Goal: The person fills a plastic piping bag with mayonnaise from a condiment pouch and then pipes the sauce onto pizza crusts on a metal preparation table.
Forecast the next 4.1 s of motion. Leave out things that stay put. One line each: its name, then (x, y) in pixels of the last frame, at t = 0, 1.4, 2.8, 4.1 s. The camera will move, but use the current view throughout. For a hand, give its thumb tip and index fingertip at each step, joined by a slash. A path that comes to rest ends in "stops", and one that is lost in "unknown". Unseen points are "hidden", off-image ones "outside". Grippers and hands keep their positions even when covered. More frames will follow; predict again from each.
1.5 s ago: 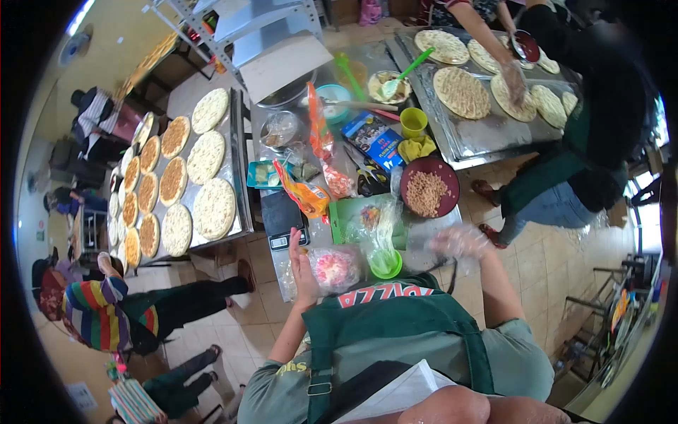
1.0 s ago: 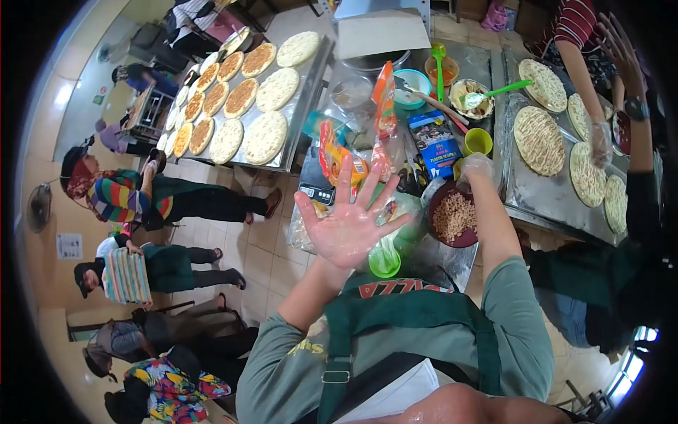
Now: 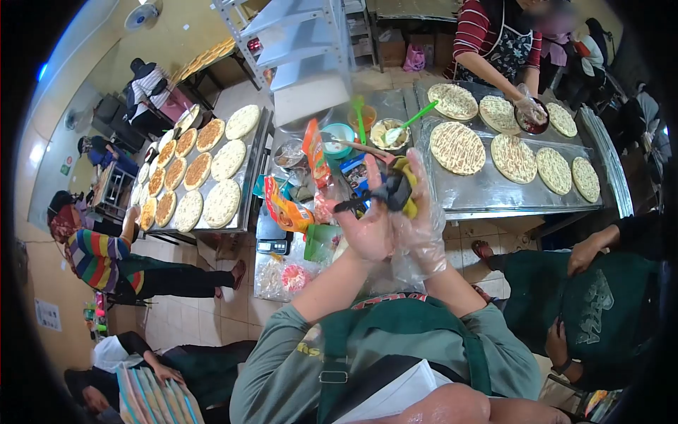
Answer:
yellow and black cloth: (394, 189) (428, 184) (360, 175) (360, 175)
red and yellow mayonnaise pouch: (285, 210) (285, 210) (278, 209) (283, 281)
left hand: (317, 203)/(379, 157) (368, 170)/(421, 160) (228, 273)/(233, 259) (262, 308)/(282, 271)
right hand: (388, 204)/(416, 158) (438, 179)/(441, 165) (263, 231)/(271, 199) (305, 337)/(320, 271)

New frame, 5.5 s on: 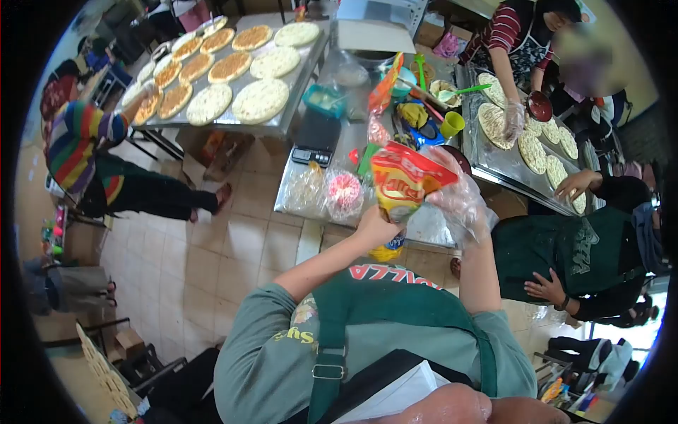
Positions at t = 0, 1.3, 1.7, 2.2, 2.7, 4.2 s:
red and yellow mayonnaise pouch: (405, 182) (357, 195) (350, 196) (354, 195) (358, 197) (396, 90)
left hand: (406, 222)/(402, 205) (369, 227)/(365, 229) (369, 213)/(373, 216) (379, 209)/(379, 209) (376, 221)/(379, 213) (278, 187)/(271, 187)
right hand: (433, 190)/(434, 154) (360, 192)/(353, 180) (354, 181)/(352, 186) (340, 201)/(354, 187) (349, 198)/(358, 191) (411, 88)/(411, 88)

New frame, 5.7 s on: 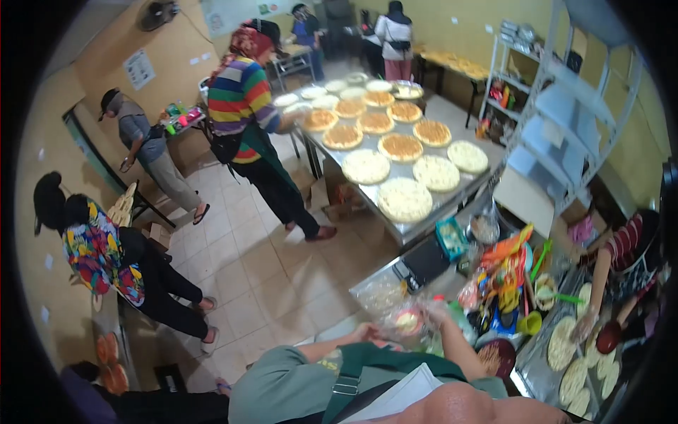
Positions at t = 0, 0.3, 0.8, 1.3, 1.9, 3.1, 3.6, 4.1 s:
clear plastic piping bag: (406, 320) (407, 321) (410, 318) (419, 312) (418, 318) (426, 334) (435, 326) (434, 302)
left hand: (380, 327)/(385, 331) (386, 327)/(393, 328) (392, 312)/(391, 316) (409, 296)/(417, 298) (403, 299)/(403, 304) (429, 326)/(432, 329) (433, 344)/(428, 351) (421, 336)/(417, 345)
right hand: (418, 302)/(415, 306) (423, 304)/(420, 308) (436, 302)/(432, 306) (419, 326)/(430, 296) (416, 316)/(418, 309) (449, 326)/(448, 322) (443, 313)/(432, 310) (429, 300)/(427, 285)

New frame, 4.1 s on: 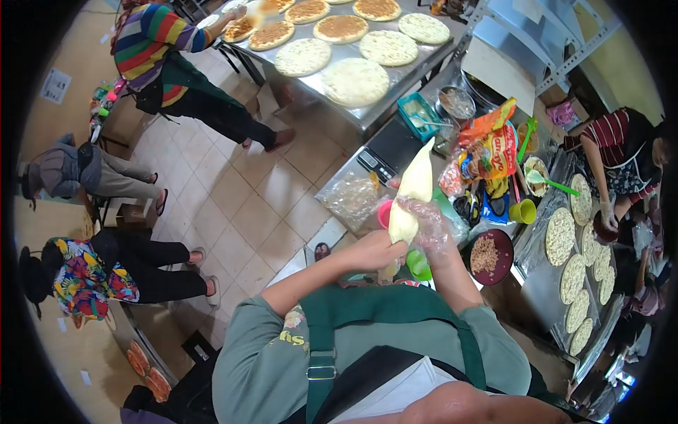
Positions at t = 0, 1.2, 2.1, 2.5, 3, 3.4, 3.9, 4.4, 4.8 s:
clear plastic piping bag: (410, 201) (283, 60) (327, 28) (337, 27) (342, 26) (348, 27) (355, 20) (354, 35) (355, 33)
left hand: (403, 246)/(400, 257) (270, 77)/(271, 87) (334, 39)/(336, 46) (348, 39)/(353, 45) (351, 40)/(353, 47) (351, 40)/(352, 47) (353, 27)/(353, 33) (352, 40)/(349, 47) (352, 36)/(348, 45)
right hand: (404, 202)/(398, 181) (295, 39)/(302, 39) (316, 19)/(324, 20) (322, 13)/(332, 18) (328, 11)/(336, 17) (331, 11)/(341, 20) (343, 8)/(350, 18) (344, 25)/(351, 32) (346, 21)/(355, 34)

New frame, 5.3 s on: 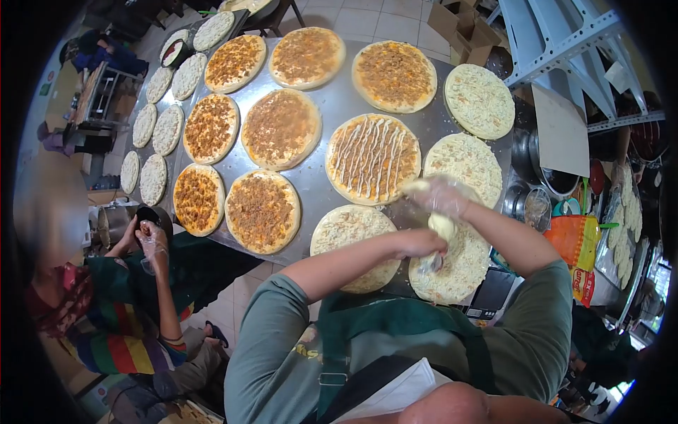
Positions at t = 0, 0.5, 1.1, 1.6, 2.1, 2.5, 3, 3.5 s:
clear plastic piping bag: (440, 219) (445, 199) (432, 217) (422, 181) (409, 179) (398, 171) (384, 193) (369, 193)
left hand: (442, 243)/(438, 254) (447, 231)/(444, 246) (436, 247)/(431, 256) (422, 208)/(421, 224) (414, 208)/(417, 224) (403, 198)/(407, 212) (395, 217)/(394, 230) (380, 221)/(383, 236)
right hand: (409, 193)/(408, 182) (427, 162)/(428, 172) (408, 190)/(410, 187) (399, 148)/(408, 160) (389, 146)/(404, 156) (374, 137)/(386, 149) (350, 157)/(365, 164) (334, 163)/(350, 165)

